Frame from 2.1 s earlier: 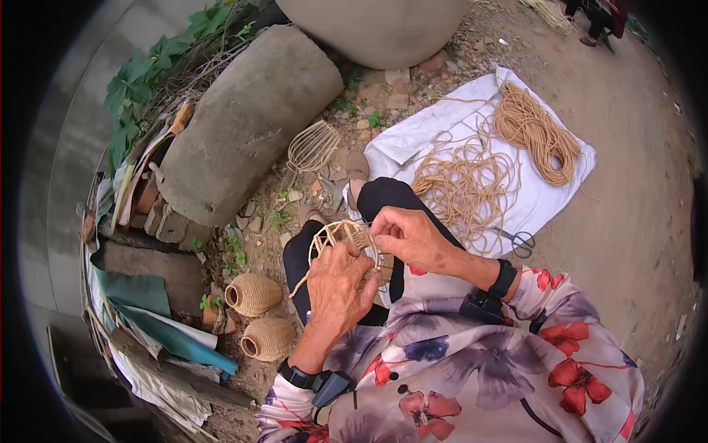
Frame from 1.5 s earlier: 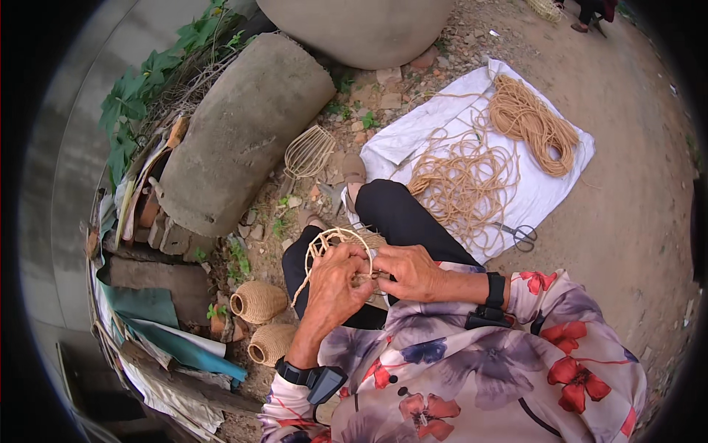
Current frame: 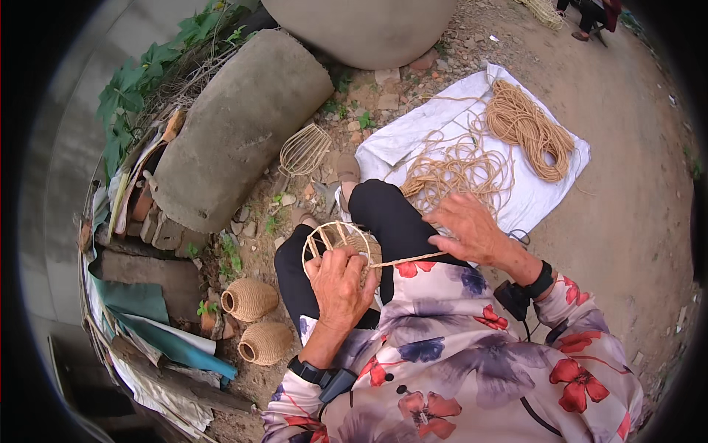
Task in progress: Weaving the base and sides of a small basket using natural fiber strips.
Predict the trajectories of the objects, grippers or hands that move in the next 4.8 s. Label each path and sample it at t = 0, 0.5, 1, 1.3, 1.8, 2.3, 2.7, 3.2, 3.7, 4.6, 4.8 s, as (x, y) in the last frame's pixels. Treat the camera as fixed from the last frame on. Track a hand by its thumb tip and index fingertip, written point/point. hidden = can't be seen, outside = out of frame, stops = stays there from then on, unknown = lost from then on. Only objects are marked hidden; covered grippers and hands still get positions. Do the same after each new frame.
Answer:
partly woven small basket: (343, 253) (334, 257) (337, 255) (338, 256) (336, 257) (335, 259) (332, 259) (332, 260) (332, 265) (348, 251) (343, 253)
tan fiber weaving strand: (407, 259) (397, 199) (364, 202) (366, 199) (364, 197) (358, 194) (361, 199) (450, 185) (358, 198) (346, 243) (336, 250)
left hand: (369, 271)/(362, 261) (355, 271)/(343, 264) (356, 276)/(348, 268) (355, 274)/(348, 268) (345, 272)/(340, 267) (349, 273)/(345, 252) (352, 282)/(345, 271) (337, 261)/(331, 264) (337, 242)/(331, 239) (296, 270)/(306, 259) (293, 279)/(298, 270)
right hand: (437, 240)/(430, 218) (333, 244)/(330, 233) (381, 266)/(374, 258) (374, 276)/(365, 263) (373, 266)/(372, 259) (365, 277)/(364, 265) (372, 292)/(382, 285) (603, 120)/(591, 139) (358, 277)/(344, 256) (390, 268)/(383, 250) (373, 276)/(353, 256)

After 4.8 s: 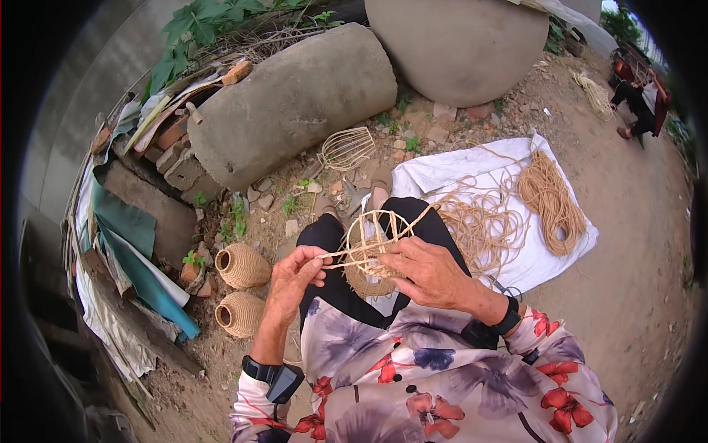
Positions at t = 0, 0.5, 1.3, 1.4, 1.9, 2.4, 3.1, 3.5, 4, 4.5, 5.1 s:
tan fiber weaving strand: (371, 246) (386, 206) (397, 223) (394, 224) (349, 245) (329, 268) (293, 283) (286, 287) (329, 288) (303, 301) (316, 288)
left hand: (320, 259)/(327, 253) (361, 220)/(363, 201) (348, 253)/(377, 204) (350, 254)/(373, 206) (344, 266)/(343, 233) (314, 274)/(302, 261) (275, 288)/(274, 275) (235, 298)/(243, 295) (327, 290)/(317, 280) (352, 286)/(348, 290) (356, 283)/(359, 279)
right hand: (398, 280)/(388, 256) (382, 289)/(383, 272) (379, 286)/(368, 271) (377, 286)/(368, 272) (377, 281)/(374, 262) (373, 292)/(370, 275) (371, 294)/(371, 277) (375, 292)/(374, 275) (369, 269)/(347, 263) (373, 266)/(354, 259) (376, 257)/(367, 251)

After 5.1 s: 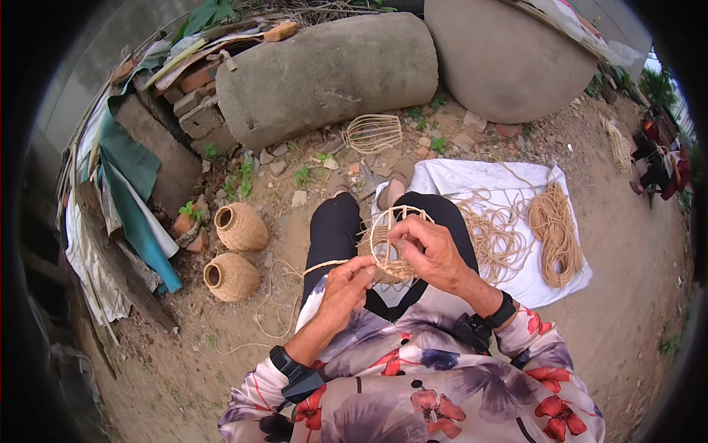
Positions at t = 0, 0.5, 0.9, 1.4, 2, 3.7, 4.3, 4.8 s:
tan fiber weaving strand: (326, 264) (328, 269) (328, 273) (391, 254) (439, 249) (374, 206) (404, 244) (368, 222)
left hand: (370, 268)/(373, 264) (374, 268)/(382, 261) (374, 267)/(380, 262) (368, 257)/(380, 264) (358, 261)/(363, 264) (392, 289)/(385, 264) (401, 269)/(400, 257) (405, 262)/(407, 256)
right hand: (400, 245)/(393, 237) (381, 265)/(373, 251) (406, 254)/(399, 243) (456, 236)/(458, 228) (423, 275)/(402, 265) (389, 247)/(386, 232) (450, 249)/(447, 248) (430, 242)/(428, 237)

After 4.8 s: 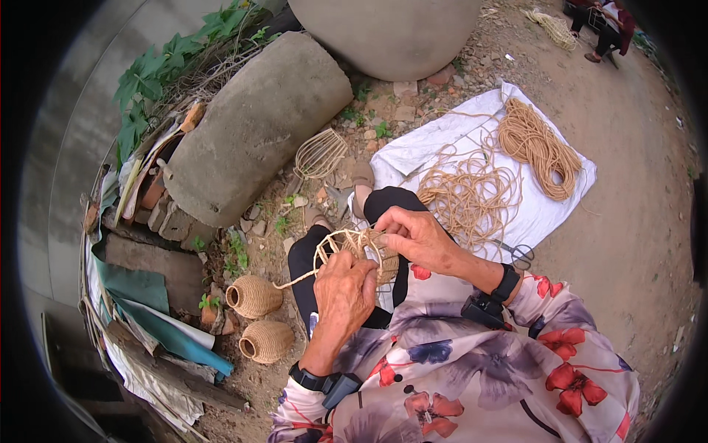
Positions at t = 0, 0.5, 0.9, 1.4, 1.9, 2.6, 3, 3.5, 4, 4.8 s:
tan fiber weaving strand: (321, 255) (311, 272) (310, 273) (316, 272) (442, 235) (383, 175) (343, 220) (345, 216) (396, 238) (393, 228)
left hand: (372, 271)/(371, 265) (374, 276)/(373, 270) (380, 283)/(373, 267) (384, 273)/(381, 261) (382, 269)/(383, 264) (375, 266)/(373, 265) (379, 275)/(378, 257) (377, 276)/(370, 258) (377, 261)/(371, 257) (357, 243)/(354, 236)
right hand: (386, 242)/(384, 237) (399, 284)/(382, 268) (404, 278)/(400, 271) (415, 272)/(419, 273) (496, 219)/(499, 209) (353, 234)/(348, 226) (399, 264)/(394, 256) (393, 272)/(393, 265) (416, 231)/(430, 243) (381, 291)/(371, 259)

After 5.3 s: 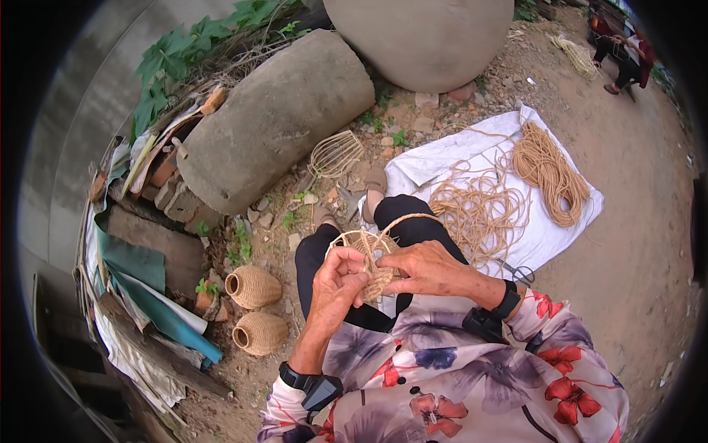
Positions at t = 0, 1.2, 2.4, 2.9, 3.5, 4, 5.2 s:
partly woven small basket: (365, 264) (368, 265) (363, 267) (363, 265) (361, 266) (356, 267) (358, 276)
tan fiber weaving strand: (398, 219) (343, 261) (331, 273) (300, 281) (344, 300) (306, 308) (319, 296)
left hand: (361, 269)/(359, 256) (338, 270)/(346, 240) (323, 284)/(313, 273) (281, 301)/(284, 294) (342, 307)/(339, 305) (352, 283)/(348, 283) (349, 307)/(345, 300)
right hand: (388, 294)/(386, 272) (372, 311)/(370, 286) (376, 306)/(367, 284) (377, 304)/(366, 281) (378, 304)/(364, 278) (371, 276)/(360, 263) (328, 295)/(328, 291)

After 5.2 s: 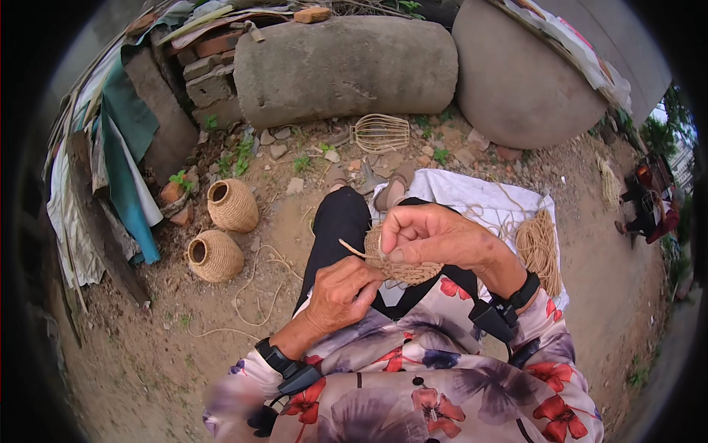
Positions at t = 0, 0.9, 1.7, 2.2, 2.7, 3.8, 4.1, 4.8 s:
partly woven small basket: (400, 254) (404, 245) (405, 242) (405, 251) (416, 245) (413, 253) (408, 252) (403, 245)
tan fiber weaving strand: (360, 253) (341, 238) (325, 243) (384, 253) (458, 206) (420, 232) (371, 213) (384, 225)
left hand: (371, 278)/(376, 270) (373, 263)/(375, 260) (376, 266)/(369, 255) (380, 266)/(385, 253) (397, 248)/(392, 245) (400, 257)/(398, 255) (399, 254)/(398, 250) (393, 285)/(388, 252)
right hand: (389, 257)/(387, 253) (407, 240)/(402, 232) (381, 263)/(382, 245) (404, 254)/(407, 235) (483, 246)/(486, 243) (414, 229)/(408, 225) (413, 231)/(409, 226) (437, 255)/(422, 233)

